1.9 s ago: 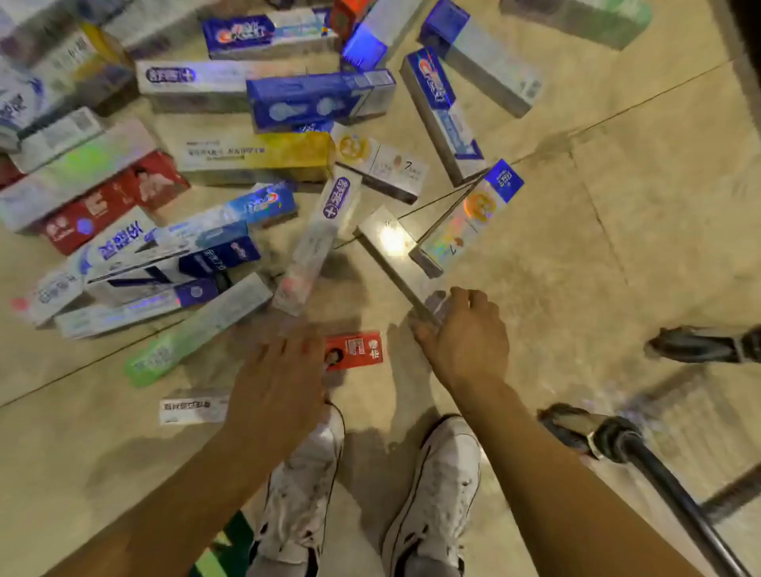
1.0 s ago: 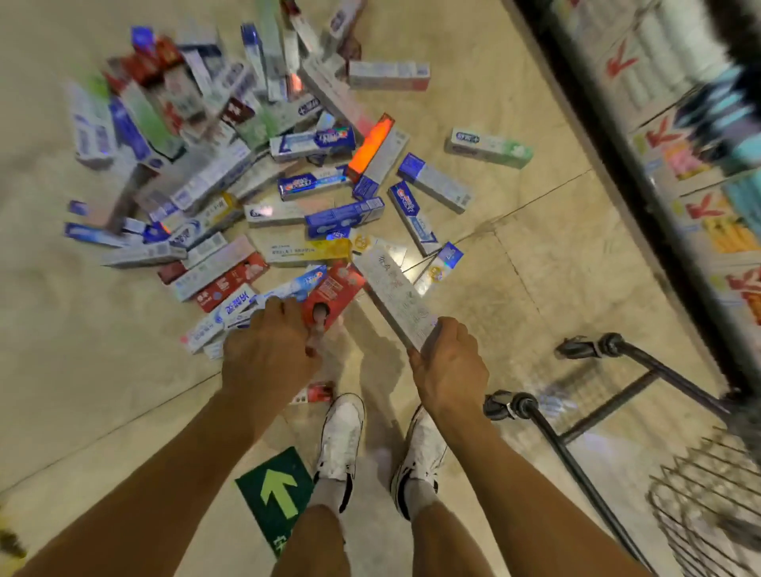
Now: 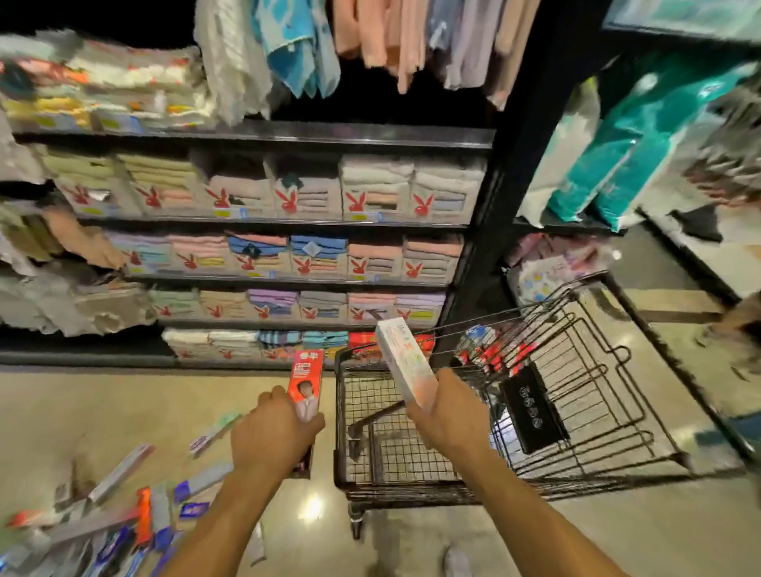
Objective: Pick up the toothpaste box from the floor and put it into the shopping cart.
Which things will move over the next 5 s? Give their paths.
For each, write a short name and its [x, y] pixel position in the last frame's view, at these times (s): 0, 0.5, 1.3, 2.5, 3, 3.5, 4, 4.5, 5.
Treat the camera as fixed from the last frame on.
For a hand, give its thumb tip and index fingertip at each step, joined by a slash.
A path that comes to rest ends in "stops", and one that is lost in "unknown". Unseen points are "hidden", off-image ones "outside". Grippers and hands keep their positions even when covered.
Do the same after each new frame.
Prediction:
red toothpaste box with a person's picture: [306, 399] [451, 369] [421, 398] [418, 404] stops
shiny silver toothpaste box: [407, 363] [513, 369] [481, 398] [485, 405] stops
white toothpaste box with blue end and gold circle: [257, 541] [257, 541] [257, 541] [257, 541] [257, 541] [257, 541] [257, 541] [257, 541] [255, 516]
left hand: [325, 411]/[291, 408] [469, 371]/[444, 374] [432, 405]/[412, 398] [447, 353]/[428, 346] [335, 349]/[300, 336] outside outside outside outside
right hand: [405, 398]/[433, 386] [517, 385]/[539, 381] [480, 410]/[493, 406] [500, 354]/[507, 346] [414, 313]/[412, 287] [151, 469]/[163, 425] [153, 534]/[166, 498] [236, 544]/[245, 521] [248, 533]/[264, 504]

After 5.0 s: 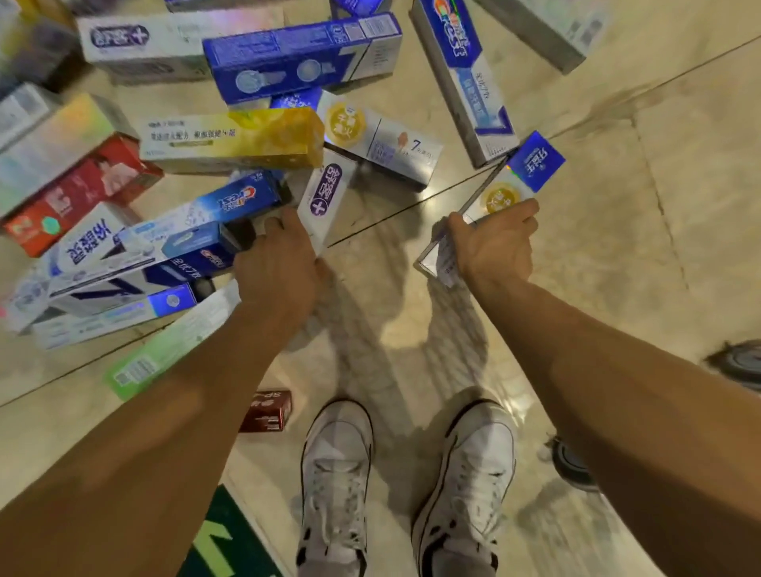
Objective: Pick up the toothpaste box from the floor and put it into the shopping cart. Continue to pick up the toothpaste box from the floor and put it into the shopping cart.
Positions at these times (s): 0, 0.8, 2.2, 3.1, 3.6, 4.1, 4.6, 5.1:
white toothpaste box with blue end and gold circle: [493, 205] hidden hidden outside outside stops

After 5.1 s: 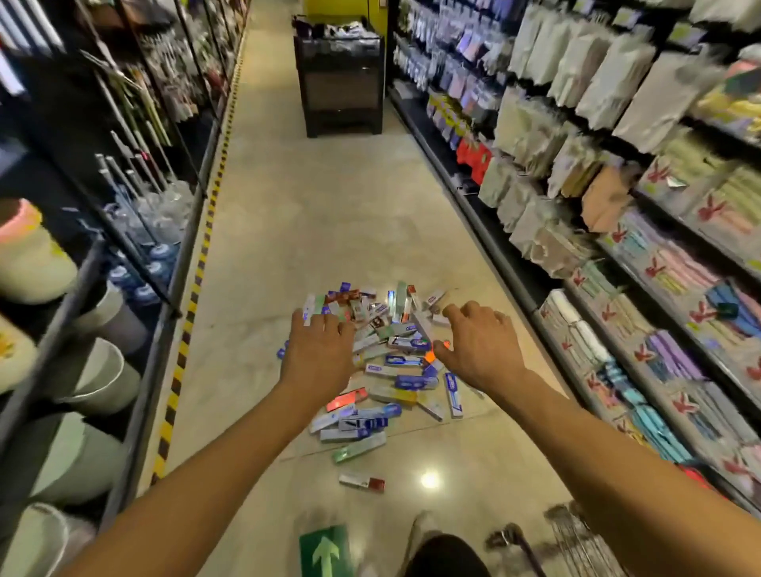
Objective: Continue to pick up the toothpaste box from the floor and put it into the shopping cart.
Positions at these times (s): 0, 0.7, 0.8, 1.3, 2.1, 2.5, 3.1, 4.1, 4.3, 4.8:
pale green toothpaste box: [359, 447] [359, 447] [359, 447] [359, 447] [364, 432] [379, 360] [488, 360] [760, 568] [735, 558] [656, 554]
white toothpaste box with dark red end: [361, 482] [361, 482] [361, 482] [361, 482] [364, 462] [412, 390] [580, 399] outside outside outside
left hand: [344, 357]/[337, 328] [329, 381]/[325, 367] [331, 396]/[329, 383] [343, 454]/[341, 446] [352, 447]/[347, 435] [371, 381]/[361, 365] [486, 378]/[475, 355] outside outside/[744, 551] outside/[665, 549]
right hand: [433, 342]/[449, 314] [371, 403]/[383, 386] [368, 415]/[378, 399] [357, 473]/[369, 462] [374, 469]/[376, 460] [421, 404]/[427, 399] [565, 415]/[586, 426] outside outside outside

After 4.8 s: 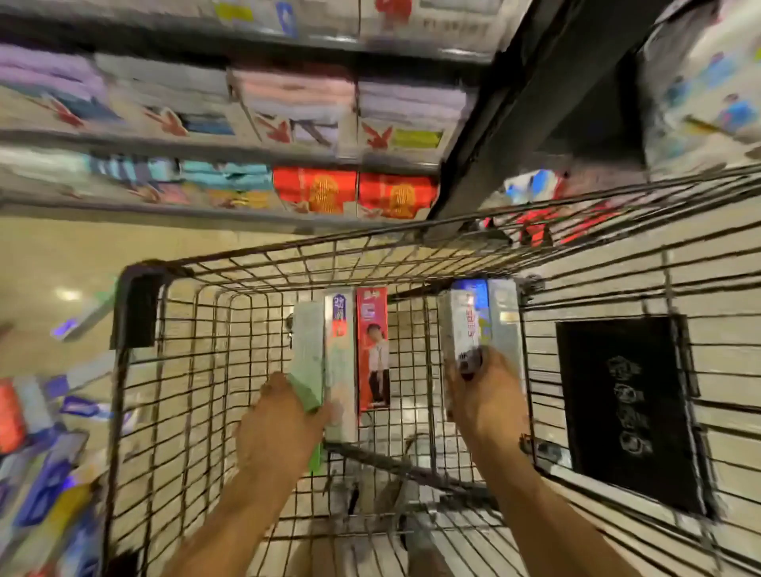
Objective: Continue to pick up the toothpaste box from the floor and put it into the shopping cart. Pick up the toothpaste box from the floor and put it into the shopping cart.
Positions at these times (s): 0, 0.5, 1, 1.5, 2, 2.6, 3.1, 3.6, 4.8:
pale green toothpaste box: [308, 375] [315, 361] stops
white toothpaste box with dark red end: [461, 345] [449, 334] [452, 327] stops
blue toothpaste box with light bulb pictures: [65, 465] [65, 465] [65, 465] [65, 465] [65, 465] [65, 465] [65, 465] [65, 465] outside
blue and white Crest toothpaste box: [97, 412] [97, 412] [97, 412] [97, 412] [97, 412] [97, 412] [97, 412] [97, 412] outside
left hand: [337, 394]/[290, 392] [341, 378]/[299, 368] [343, 369]/[297, 343] unknown
right hand: [453, 358]/[468, 366] [441, 329]/[470, 328] [478, 357]/[497, 341] unknown

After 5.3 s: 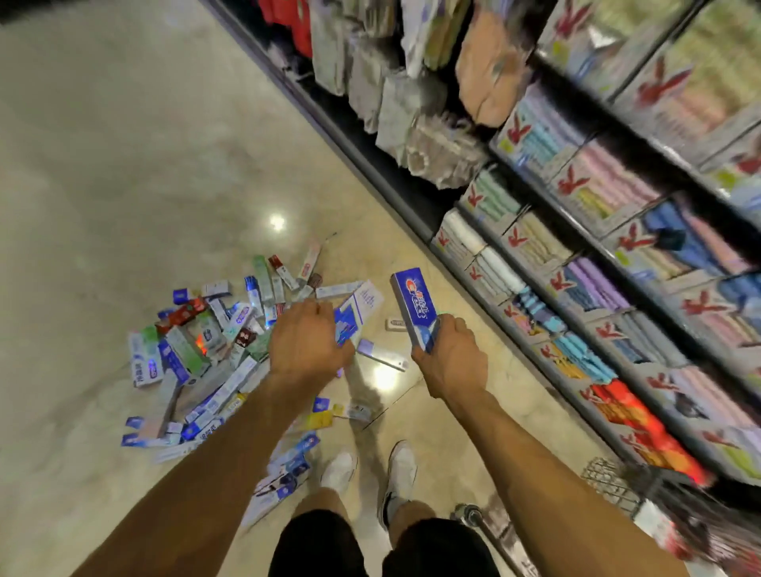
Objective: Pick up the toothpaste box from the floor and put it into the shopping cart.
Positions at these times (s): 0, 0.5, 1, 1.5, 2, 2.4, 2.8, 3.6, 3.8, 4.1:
blue toothpaste box with light bulb pictures: [348, 319] [504, 334] outside outside [605, 516] [602, 513] [600, 520] stops
blue and white Crest toothpaste box: [417, 312] [598, 395] outside outside outside outside outside stops
left hand: [347, 354]/[322, 332] [505, 380]/[478, 335] outside outside [631, 534]/[611, 515] [627, 524]/[611, 510] [658, 535]/[648, 511] outside outside [613, 393]/[596, 345]
right hand: [411, 347]/[438, 324] [588, 439]/[631, 425] outside outside outside outside outside outside outside outside

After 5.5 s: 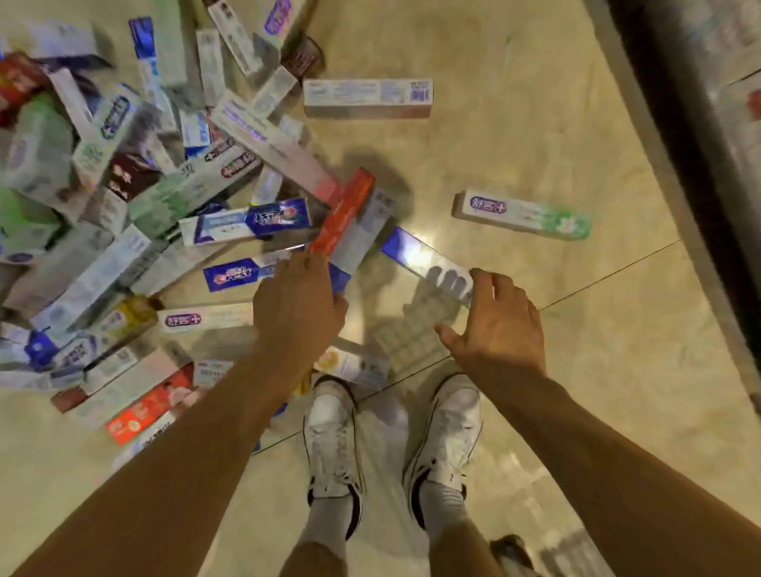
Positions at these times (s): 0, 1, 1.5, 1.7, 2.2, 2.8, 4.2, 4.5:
silver toothpaste box with barcode and blue end: [359, 238] [366, 236] [364, 215] hidden hidden hidden outside outside
silver toothpaste box with shiny blue end: [430, 264] [424, 258] [611, 279] hidden hidden hidden outside outside
left hand: [340, 294]/[319, 268] [365, 267]/[339, 244] [369, 353]/[246, 248] unknown
right hand: [439, 323]/[472, 280] [434, 284]/[447, 266] [614, 387]/[710, 325] unknown

